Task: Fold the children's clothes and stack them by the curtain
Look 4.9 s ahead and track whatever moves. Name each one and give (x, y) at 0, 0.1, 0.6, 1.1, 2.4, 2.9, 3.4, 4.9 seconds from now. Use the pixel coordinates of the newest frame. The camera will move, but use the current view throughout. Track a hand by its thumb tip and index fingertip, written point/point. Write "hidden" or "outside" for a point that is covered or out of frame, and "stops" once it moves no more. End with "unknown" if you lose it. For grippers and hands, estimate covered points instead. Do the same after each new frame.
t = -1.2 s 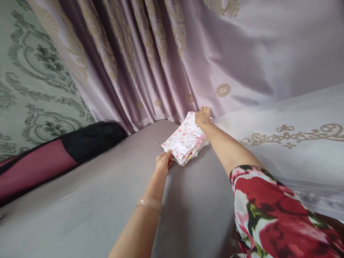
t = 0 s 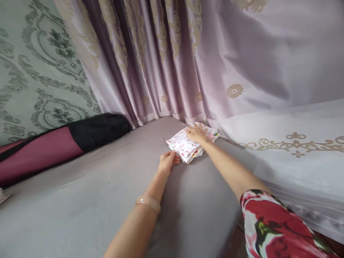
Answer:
white baby shirt with blue trim: hidden hidden outside outside outside outside (71, 163) (66, 189)
left hand: (177, 151)/(177, 155) (173, 157)/(173, 159) (111, 189)/(110, 193) (71, 197)/(69, 202) outside outside (32, 141)/(39, 121) (5, 195)/(19, 195)
right hand: (188, 129)/(189, 130) (187, 131)/(190, 132) (188, 135)/(190, 133) (121, 175)/(124, 177) (113, 181)/(118, 182) (115, 178)/(114, 181) (96, 172)/(104, 163) (94, 148)/(98, 148)

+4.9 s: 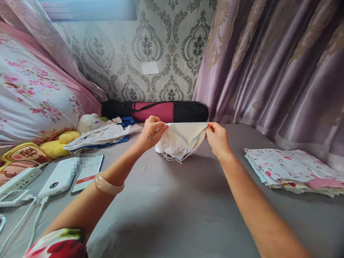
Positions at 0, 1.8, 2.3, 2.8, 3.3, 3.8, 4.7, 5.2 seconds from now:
white baby shirt with blue trim: (182, 140) (193, 117) (190, 123) (190, 124) (186, 141) (183, 178) (183, 159) (183, 161)
left hand: (167, 126)/(168, 129) (173, 100)/(170, 102) unknown
right hand: (204, 124)/(202, 125) (216, 99)/(214, 103) (216, 99)/(215, 103) (217, 100)/(213, 105) (225, 107)/(223, 112) (198, 146)/(201, 150) (195, 136)/(196, 138) (191, 137)/(194, 138)

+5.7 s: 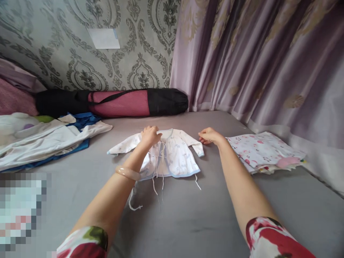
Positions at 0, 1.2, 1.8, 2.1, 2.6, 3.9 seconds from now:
left hand: (160, 134)/(157, 132) (169, 146)/(172, 142) (169, 146)/(172, 142) (169, 146)/(172, 141) (168, 146)/(171, 142) (113, 148)/(114, 143)
right hand: (194, 133)/(198, 136) (209, 136)/(209, 134) (213, 137)/(213, 132) (189, 137)/(186, 132) (189, 138)/(189, 134) (167, 139)/(171, 132)

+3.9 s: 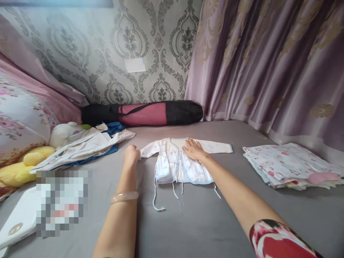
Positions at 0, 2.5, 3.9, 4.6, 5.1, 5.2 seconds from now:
left hand: (136, 152)/(137, 148) (140, 144)/(140, 144) (128, 145)/(122, 139) (143, 149)/(145, 145) (158, 141)/(162, 140) (169, 149)/(172, 150)
right hand: (184, 146)/(186, 141) (171, 138)/(170, 139) (156, 147)/(162, 140) (158, 146)/(163, 140) (179, 154)/(180, 158) (181, 163)/(183, 166)

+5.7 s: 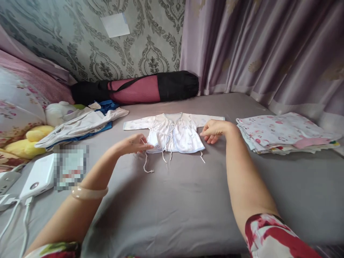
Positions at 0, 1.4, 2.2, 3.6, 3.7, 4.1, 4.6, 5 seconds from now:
left hand: (152, 148)/(148, 145) (150, 147)/(151, 142) (163, 142)/(165, 142) (173, 142)/(176, 144) (174, 142)/(175, 145) (167, 138)/(170, 139) (170, 141)/(170, 133) (170, 142)/(173, 141)
right hand: (198, 136)/(199, 136) (202, 144)/(200, 141) (177, 139)/(176, 139) (171, 130)/(173, 131) (172, 130)/(172, 132) (177, 130)/(176, 133) (194, 138)/(196, 137) (202, 142)/(200, 139)

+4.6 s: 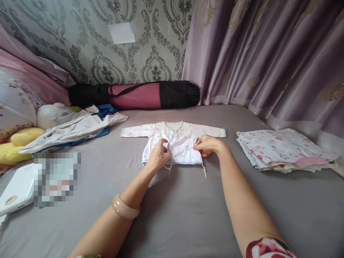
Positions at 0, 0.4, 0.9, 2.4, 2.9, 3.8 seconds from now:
left hand: (169, 153)/(169, 143) (169, 154)/(172, 152) (177, 153)/(180, 154) (147, 151)/(147, 146) (172, 150)/(168, 151) (171, 149)/(173, 142)
right hand: (193, 150)/(195, 149) (202, 155)/(200, 152) (191, 140)/(186, 138) (175, 126)/(173, 126) (177, 133)/(174, 133) (176, 141)/(174, 135)

